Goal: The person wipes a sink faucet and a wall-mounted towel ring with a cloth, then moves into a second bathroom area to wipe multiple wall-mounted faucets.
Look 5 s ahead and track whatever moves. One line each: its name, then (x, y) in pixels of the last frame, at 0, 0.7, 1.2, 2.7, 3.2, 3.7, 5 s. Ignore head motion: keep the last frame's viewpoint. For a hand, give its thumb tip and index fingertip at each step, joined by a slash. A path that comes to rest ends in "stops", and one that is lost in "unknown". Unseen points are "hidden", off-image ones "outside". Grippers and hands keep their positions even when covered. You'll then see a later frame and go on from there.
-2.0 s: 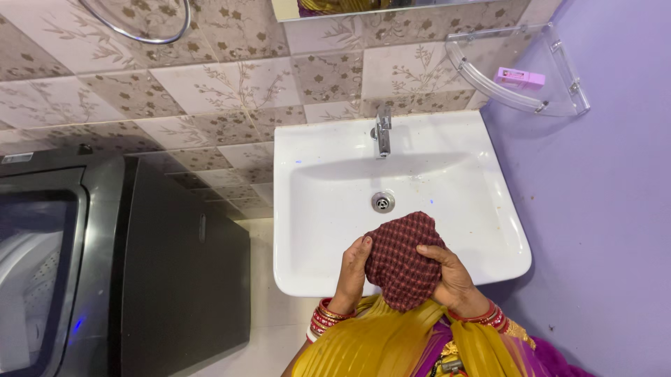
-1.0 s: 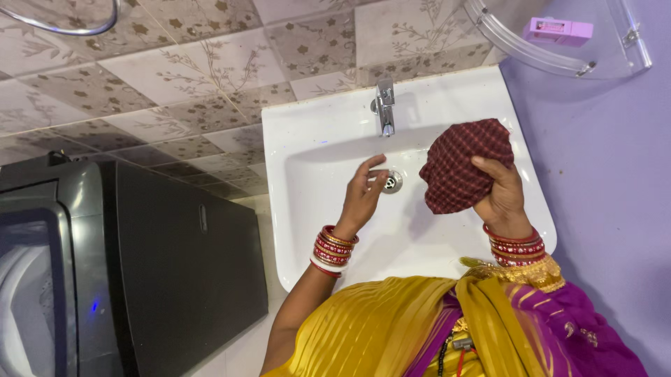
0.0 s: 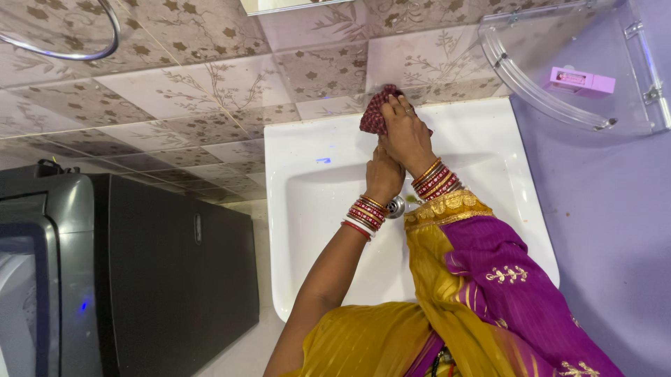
maroon checkered cloth: (382, 110) (386, 166) (388, 144) (394, 154) (389, 149) (398, 175) (398, 123)
left hand: (402, 159)/(389, 138) (367, 192)/(358, 177) (385, 160)/(375, 141) (398, 146)/(384, 126) (388, 153)/(383, 133) (397, 173)/(388, 150) (389, 141)/(383, 118)
right hand: (382, 137)/(387, 114) (388, 199)/(390, 177) (379, 168)/(378, 135) (382, 162)/(402, 124) (389, 163)/(399, 131) (402, 189)/(404, 150) (391, 145)/(392, 113)

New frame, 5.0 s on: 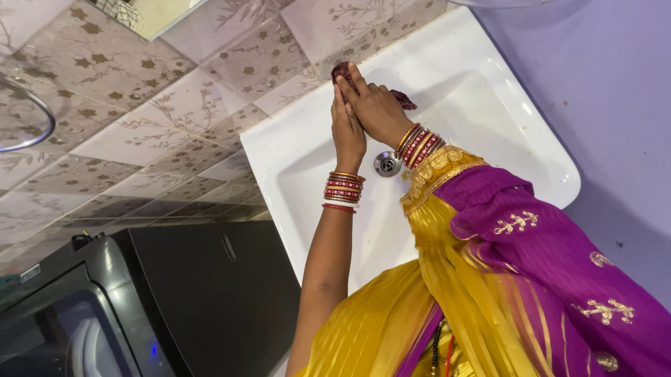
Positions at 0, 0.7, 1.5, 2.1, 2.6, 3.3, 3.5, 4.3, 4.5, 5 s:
maroon checkered cloth: (351, 82) (359, 115) (391, 117) (367, 138) (342, 80) (342, 81) (352, 103) (363, 114) (364, 123) (363, 126)
left hand: (348, 104)/(336, 84) (364, 134)/(349, 117) (354, 117)/(352, 103) (361, 137)/(358, 127) (352, 94)/(333, 76) (343, 98)/(329, 86) (350, 119)/(337, 105) (355, 105)/(349, 97) (353, 115)/(357, 115) (352, 127)/(358, 122)
right hand: (354, 107)/(342, 75) (367, 140)/(361, 109) (356, 123)/(356, 98) (377, 155)/(357, 122) (355, 101)/(343, 75) (348, 104)/(337, 78) (362, 124)/(342, 98) (364, 131)/(360, 92) (367, 131)/(357, 98) (377, 136)/(349, 111)

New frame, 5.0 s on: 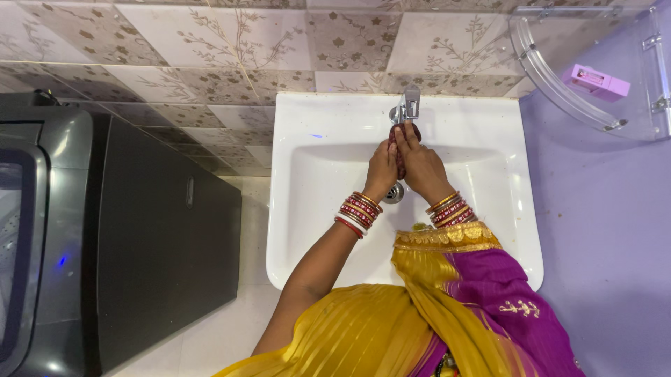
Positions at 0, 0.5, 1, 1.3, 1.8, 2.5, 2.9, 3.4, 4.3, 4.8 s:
maroon checkered cloth: (402, 147) (402, 159) (412, 110) (411, 108) (407, 114) (404, 139) (403, 144) (399, 220) (385, 325) (388, 321)
left hand: (394, 142)/(396, 141) (396, 148)/(398, 151) (408, 115)/(399, 95) (411, 113)/(402, 93) (404, 121)/(400, 102) (403, 146)/(397, 126) (401, 137)/(396, 123) (393, 202)/(391, 195) (364, 318)/(340, 286) (329, 322)/(335, 294)
right hand: (408, 162)/(398, 127) (408, 168)/(397, 131) (417, 125)/(419, 87) (414, 118)/(414, 87) (408, 126)/(407, 95) (403, 154)/(412, 120) (401, 152)/(408, 114) (409, 234)/(392, 181) (402, 340)/(368, 301) (393, 318)/(374, 297)

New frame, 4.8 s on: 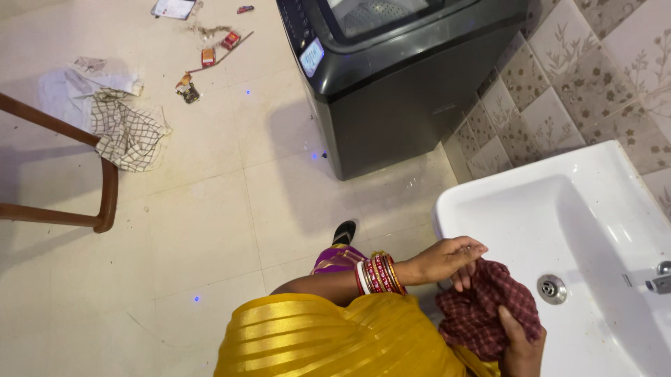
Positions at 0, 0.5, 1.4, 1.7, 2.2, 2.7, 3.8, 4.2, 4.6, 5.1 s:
maroon checkered cloth: (488, 309) (439, 205) (565, 185) (622, 197) outside outside outside outside outside outside
left hand: (479, 251)/(485, 252) (420, 178)/(433, 179) (492, 111)/(485, 126) (555, 85)/(549, 100) outside outside outside outside outside outside
right hand: (500, 311)/(500, 289) (462, 204)/(466, 191) (608, 205)/(615, 190) (667, 227)/outside outside outside outside outside outside outside

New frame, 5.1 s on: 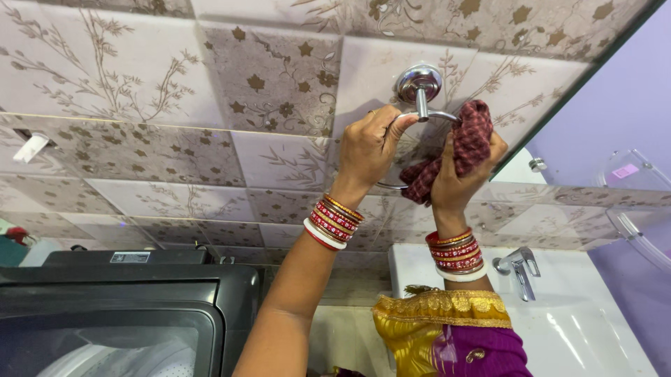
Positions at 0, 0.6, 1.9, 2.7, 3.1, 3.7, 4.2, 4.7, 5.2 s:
maroon checkered cloth: (461, 149) (426, 188) (405, 193) (384, 206) (368, 194) (410, 120) (384, 141) (375, 188) (404, 124)
left hand: (414, 120)/(402, 122) (411, 121)/(401, 125) (409, 123)/(397, 122) (390, 242)/(396, 232) (376, 200)/(380, 191) (397, 125)/(399, 119) (380, 140)/(385, 129) (361, 181)/(365, 174) (386, 127)/(386, 115)
right hand: (444, 138)/(473, 127) (439, 170)/(445, 159) (427, 172)/(409, 165) (409, 185)/(395, 180) (471, 152)/(452, 142) (468, 140)/(451, 144) (476, 140)/(456, 148) (466, 145)/(446, 150) (465, 144)/(446, 149)

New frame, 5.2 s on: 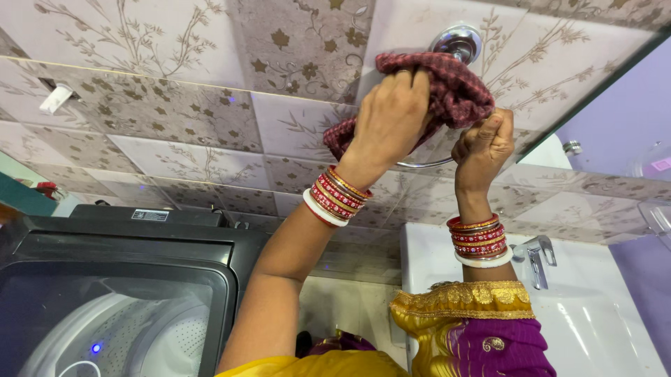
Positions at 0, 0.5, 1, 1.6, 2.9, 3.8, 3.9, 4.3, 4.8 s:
maroon checkered cloth: (435, 92) (434, 94) (397, 130) (401, 160) (395, 152) (434, 82) (429, 88) (395, 141) (394, 181)
left hand: (415, 94)/(416, 81) (422, 97)/(424, 78) (397, 118)/(400, 111) (392, 154)/(399, 148) (392, 145)/(392, 137) (423, 85)/(426, 74) (416, 99)/(420, 69) (398, 135)/(399, 128) (399, 178)/(402, 173)
right hand: (499, 118)/(477, 123) (509, 118)/(487, 126) (508, 115)/(485, 124) (491, 123)/(466, 129) (497, 120)/(476, 129) (495, 121)/(474, 131) (502, 120)/(482, 130) (502, 122)/(481, 135) (502, 130)/(479, 139)

